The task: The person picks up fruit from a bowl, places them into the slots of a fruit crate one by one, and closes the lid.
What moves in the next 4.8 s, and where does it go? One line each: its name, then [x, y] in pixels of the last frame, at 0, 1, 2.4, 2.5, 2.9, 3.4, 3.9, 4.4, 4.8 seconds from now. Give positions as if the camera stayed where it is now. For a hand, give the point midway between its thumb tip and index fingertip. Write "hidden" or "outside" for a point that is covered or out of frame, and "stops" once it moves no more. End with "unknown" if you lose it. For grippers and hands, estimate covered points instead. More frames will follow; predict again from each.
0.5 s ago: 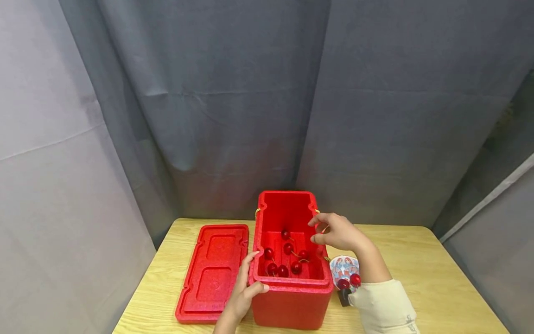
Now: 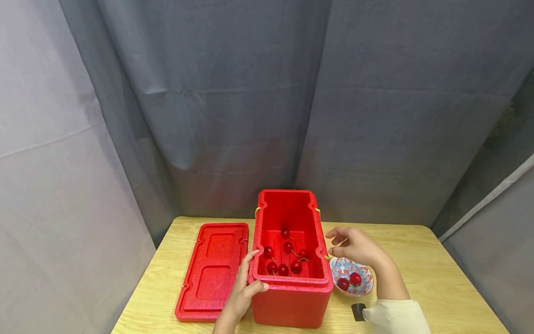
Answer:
dark red cherry: [343, 284] [343, 284] [339, 276] [341, 274] [342, 266] [343, 251] [334, 225] [309, 215] [293, 216]
right hand: [334, 244] [348, 272] [344, 274] [346, 274] [348, 267] [347, 251] [339, 226] [313, 215] [298, 216]

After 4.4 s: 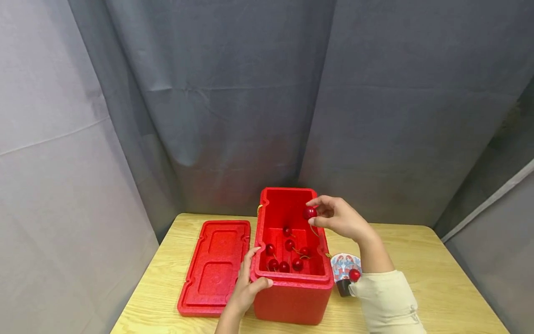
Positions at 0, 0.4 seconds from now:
dark red cherry: [310, 212] [294, 213]
right hand: [315, 213] [300, 214]

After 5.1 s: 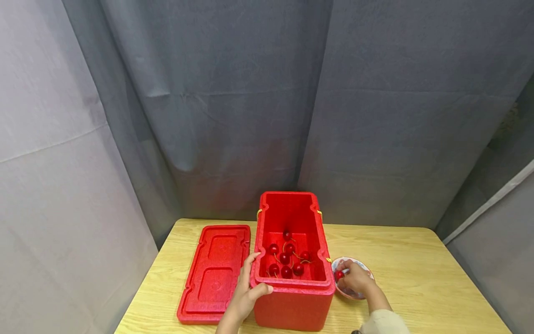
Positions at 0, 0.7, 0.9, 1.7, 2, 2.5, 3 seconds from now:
bright red cherry: [339, 276] [346, 276] [351, 274] [353, 244] [348, 236] [333, 224] [312, 215]
right hand: [345, 276] [352, 275] [356, 273] [359, 244] [354, 236] [338, 226] [319, 216]

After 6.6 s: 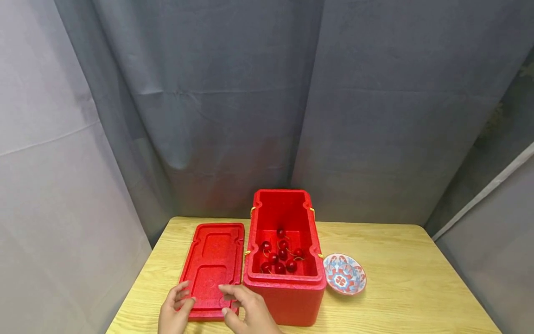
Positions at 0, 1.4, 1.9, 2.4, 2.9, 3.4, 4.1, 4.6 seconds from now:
red foam crate lid: [210, 269] [210, 269] [210, 270] [209, 274] [201, 272] [193, 267] [191, 251] [208, 240]
left hand: [202, 285] [190, 279] [192, 280] [188, 283] [178, 285] [168, 283] [163, 271] [180, 260]
right hand: [230, 295] [236, 285] [238, 286] [235, 292] [231, 293] [228, 291] [231, 276] [249, 262]

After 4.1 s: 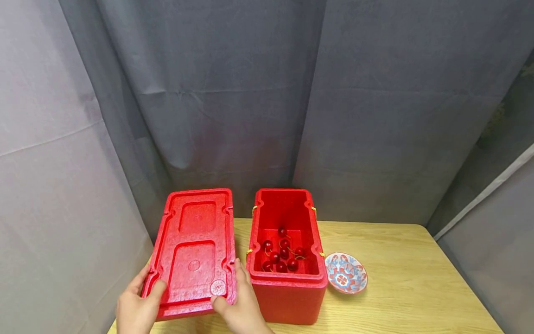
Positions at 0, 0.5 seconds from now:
red foam crate lid: [194, 250] [210, 239]
left hand: [166, 270] [183, 258]
right hand: [234, 274] [251, 260]

